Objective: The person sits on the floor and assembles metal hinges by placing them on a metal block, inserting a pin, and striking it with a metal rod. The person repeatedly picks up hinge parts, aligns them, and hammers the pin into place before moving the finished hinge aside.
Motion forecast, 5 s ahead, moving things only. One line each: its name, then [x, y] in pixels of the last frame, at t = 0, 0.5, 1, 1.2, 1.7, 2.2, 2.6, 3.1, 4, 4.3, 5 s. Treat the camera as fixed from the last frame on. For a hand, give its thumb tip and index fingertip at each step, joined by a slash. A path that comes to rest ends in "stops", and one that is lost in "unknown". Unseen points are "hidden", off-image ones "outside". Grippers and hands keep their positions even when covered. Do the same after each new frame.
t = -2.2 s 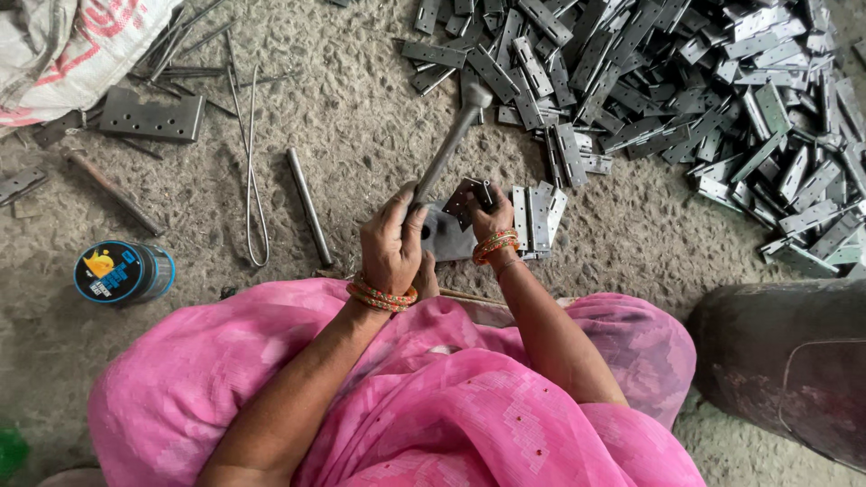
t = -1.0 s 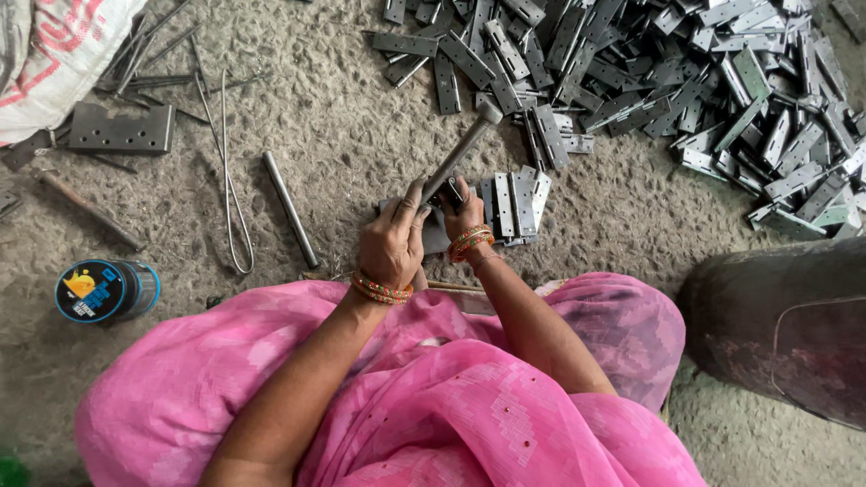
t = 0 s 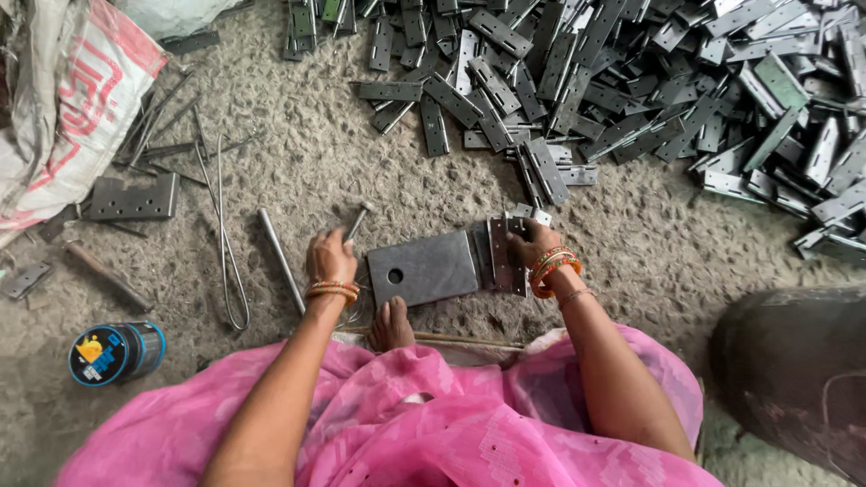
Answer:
long steel bolt with head: [355, 226] [333, 255] [333, 255] [333, 255] [333, 255] [333, 255] [333, 255] [333, 255] [333, 255] [333, 255] [336, 244]
steel butt hinge: [434, 126] [435, 115] [400, 197] [362, 186] [369, 254] [459, 234] [457, 237] [442, 242] [417, 257] [427, 251] [426, 252]
left hand: [352, 237]/[346, 225] [447, 140]/[414, 121] [398, 203]/[397, 202] [356, 209]/[358, 204] [365, 284]/[353, 272] [451, 265]/[445, 254] [438, 272]/[424, 236] [411, 248]/[413, 234] [390, 262]/[409, 234] [405, 252]/[422, 229] [331, 279]/[314, 269]
right hand: [507, 231]/[516, 219] [519, 214]/[521, 202] [494, 211]/[488, 201] [460, 240]/[454, 232] [433, 279]/[427, 273] [457, 228]/[457, 223] [457, 232]/[456, 233] [457, 233]/[451, 223] [563, 185]/[518, 185] [475, 236]/[471, 203] [424, 258]/[415, 241]

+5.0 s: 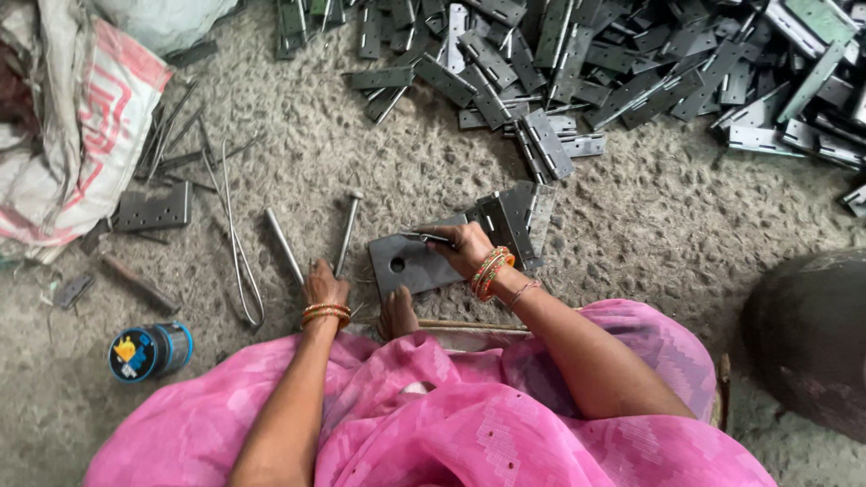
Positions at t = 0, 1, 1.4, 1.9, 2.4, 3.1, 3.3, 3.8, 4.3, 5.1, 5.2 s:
long steel bolt with head: [346, 237] [415, 247] [36, 385] [394, 233] [327, 242] hidden hidden hidden [318, 252] stops
steel butt hinge: [430, 238] [430, 237] [418, 239] [438, 237] [512, 238] [506, 228] stops
steel butt hinge: [384, 104] [384, 104] [384, 104] [384, 104] [384, 104] [391, 101] [396, 114] [366, 175] [395, 229] [449, 221] [452, 224]
left hand: [346, 272]/[329, 263] [404, 283]/[400, 281] [134, 358]/[141, 319] [382, 279]/[378, 276] [327, 267]/[317, 264] [394, 121]/[375, 101] [401, 149]/[377, 133] [365, 194]/[363, 196] [402, 260]/[392, 251] [443, 241]/[435, 246] [438, 246]/[429, 251]
right hand: [430, 244]/[419, 228] [433, 243]/[425, 231] [428, 244]/[418, 228] [451, 229]/[452, 221] [526, 214]/[538, 199] [526, 201]/[526, 187] [522, 206]/[522, 192] [497, 212]/[493, 199] [454, 241]/[452, 232] [459, 216]/[454, 195] [462, 218]/[456, 196]

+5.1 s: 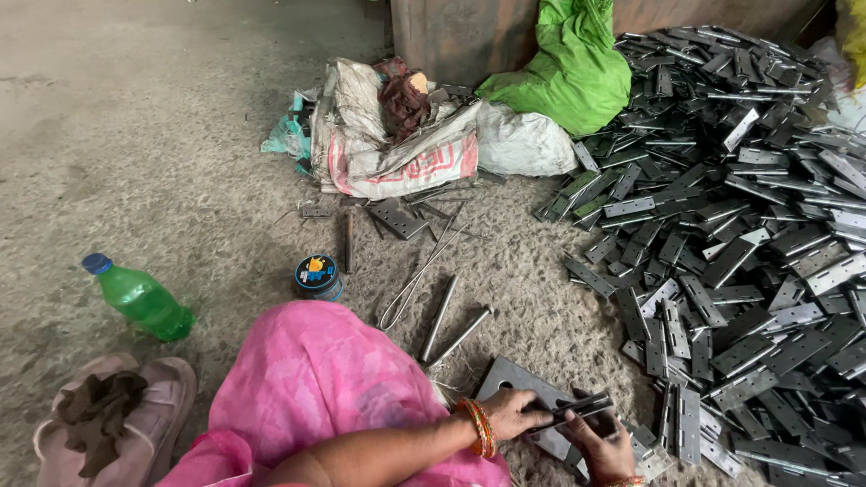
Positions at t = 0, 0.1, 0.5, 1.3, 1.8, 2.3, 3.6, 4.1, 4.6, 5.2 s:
long steel bolt with head: [460, 337] [460, 337] [460, 337] [477, 331] [469, 340] [475, 322] [544, 391] [491, 288] [490, 359] [454, 352]
steel butt hinge: [572, 410] [571, 415] [563, 414] [569, 406] [558, 411] [550, 405] [550, 411] [546, 404] [547, 408] [635, 472]
left hand: [551, 419]/[536, 417] [543, 419]/[529, 416] [529, 419]/[525, 416] [481, 353]/[476, 350] [447, 360]/[444, 350] [466, 344]/[460, 348] [501, 397]/[510, 379] [472, 351]/[480, 328] [461, 378]/[464, 368] [457, 378]/[444, 370]
right hand: [574, 416]/[577, 398] [572, 419]/[578, 401] [575, 413]/[572, 406] [566, 415]/[566, 410] [551, 421]/[554, 404] [534, 416]/[538, 393] [532, 414]/[535, 393] [530, 412]/[533, 392] [532, 413]/[540, 396] [633, 462]/[660, 473]

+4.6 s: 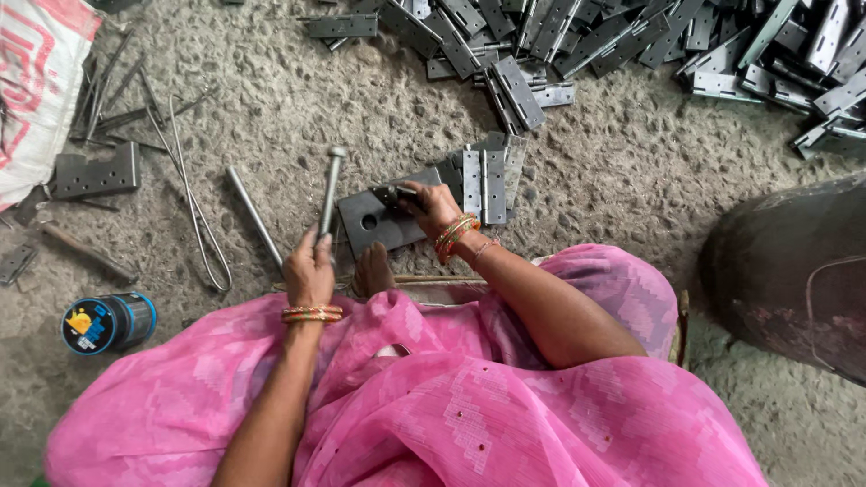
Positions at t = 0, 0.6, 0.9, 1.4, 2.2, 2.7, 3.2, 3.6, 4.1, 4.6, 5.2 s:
long steel bolt with head: [329, 198] [305, 219] [307, 215] [314, 203] [319, 205] [319, 205] [319, 205] [319, 205] [319, 197] [320, 204] [290, 144]
steel butt hinge: [398, 196] [496, 174] stops
steel butt hinge: [518, 93] [518, 93] [518, 93] [520, 82] [529, 94] [390, 232] [383, 211] [402, 209] [387, 152] [369, 182] [374, 183]
left hand: [325, 239]/[320, 228] [329, 234]/[315, 239] [325, 232]/[307, 238] [319, 238]/[306, 229] [347, 212]/[331, 192] [401, 246]/[388, 222] [396, 232]/[378, 216] [412, 237]/[394, 218] [333, 223]/[319, 220] [331, 238]/[312, 225] [301, 182]/[299, 175]
right hand: [403, 200]/[396, 180] [498, 154]/[521, 139] [510, 153]/[542, 131] [518, 102]/[546, 76] [538, 99]/[544, 77] [409, 226]/[395, 204] [406, 221]/[412, 208] [403, 199]/[411, 186] [397, 161]/[387, 133] [385, 190]/[363, 167] [385, 173]/[376, 161]

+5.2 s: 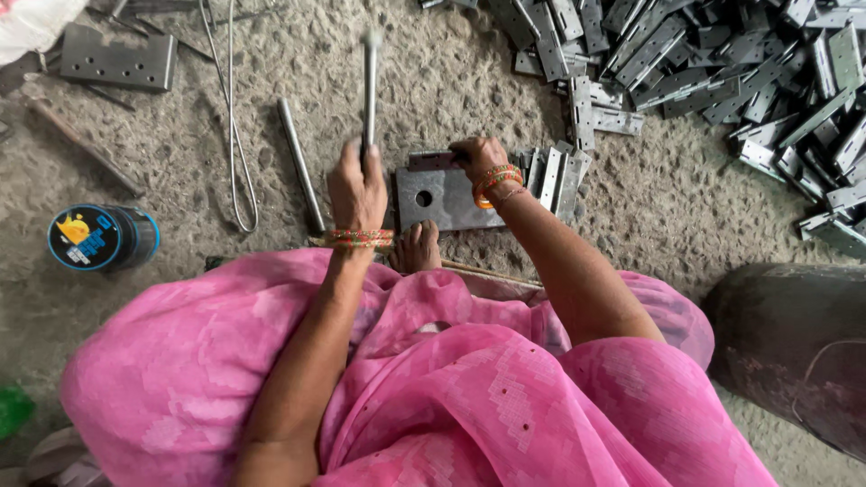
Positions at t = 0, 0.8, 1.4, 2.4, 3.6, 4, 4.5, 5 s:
long steel bolt with head: [369, 97] [368, 158] [424, 139] [415, 156] [435, 172] [442, 177] [441, 188] [393, 175]
steel butt hinge: [436, 161] [433, 168] [438, 178] [436, 181] [468, 189] stops
left hand: [372, 141]/[368, 132] [369, 179]/[365, 181] [404, 176]/[392, 178] [402, 180]/[386, 188] [404, 204]/[389, 204] [412, 205]/[397, 208] [421, 211]/[407, 210] [389, 195]/[376, 204]
right hand: [442, 153]/[436, 138] [441, 153]/[438, 146] [450, 180]/[455, 168] [447, 190]/[450, 182] [460, 198]/[490, 189] [459, 201]/[499, 200] [461, 203]/[494, 211] [449, 189]/[468, 191]

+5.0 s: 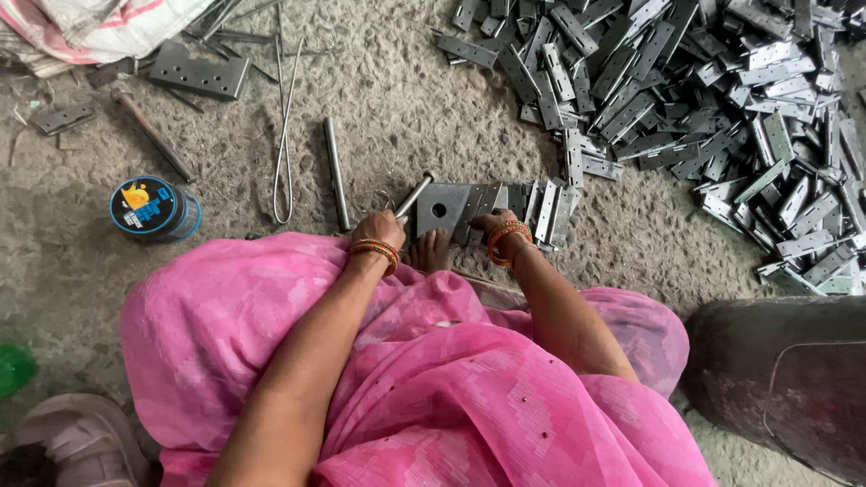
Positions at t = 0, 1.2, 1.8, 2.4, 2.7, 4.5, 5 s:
long steel bolt with head: [411, 198] [471, 128] [396, 57] [451, 107] [463, 174] [400, 168] [401, 166]
steel butt hinge: [478, 214] [462, 187] [467, 190] [469, 190] [467, 195] hidden hidden
left hand: [407, 213]/[393, 221] [439, 182]/[438, 161] [415, 110]/[412, 79] [427, 170]/[423, 155] [441, 194]/[433, 183] [405, 201]/[399, 198] [406, 202]/[402, 196]
right hand: [460, 212]/[475, 218] [453, 186]/[463, 179] [454, 189]/[471, 184] [460, 190]/[472, 186] [459, 193]/[480, 192] unknown

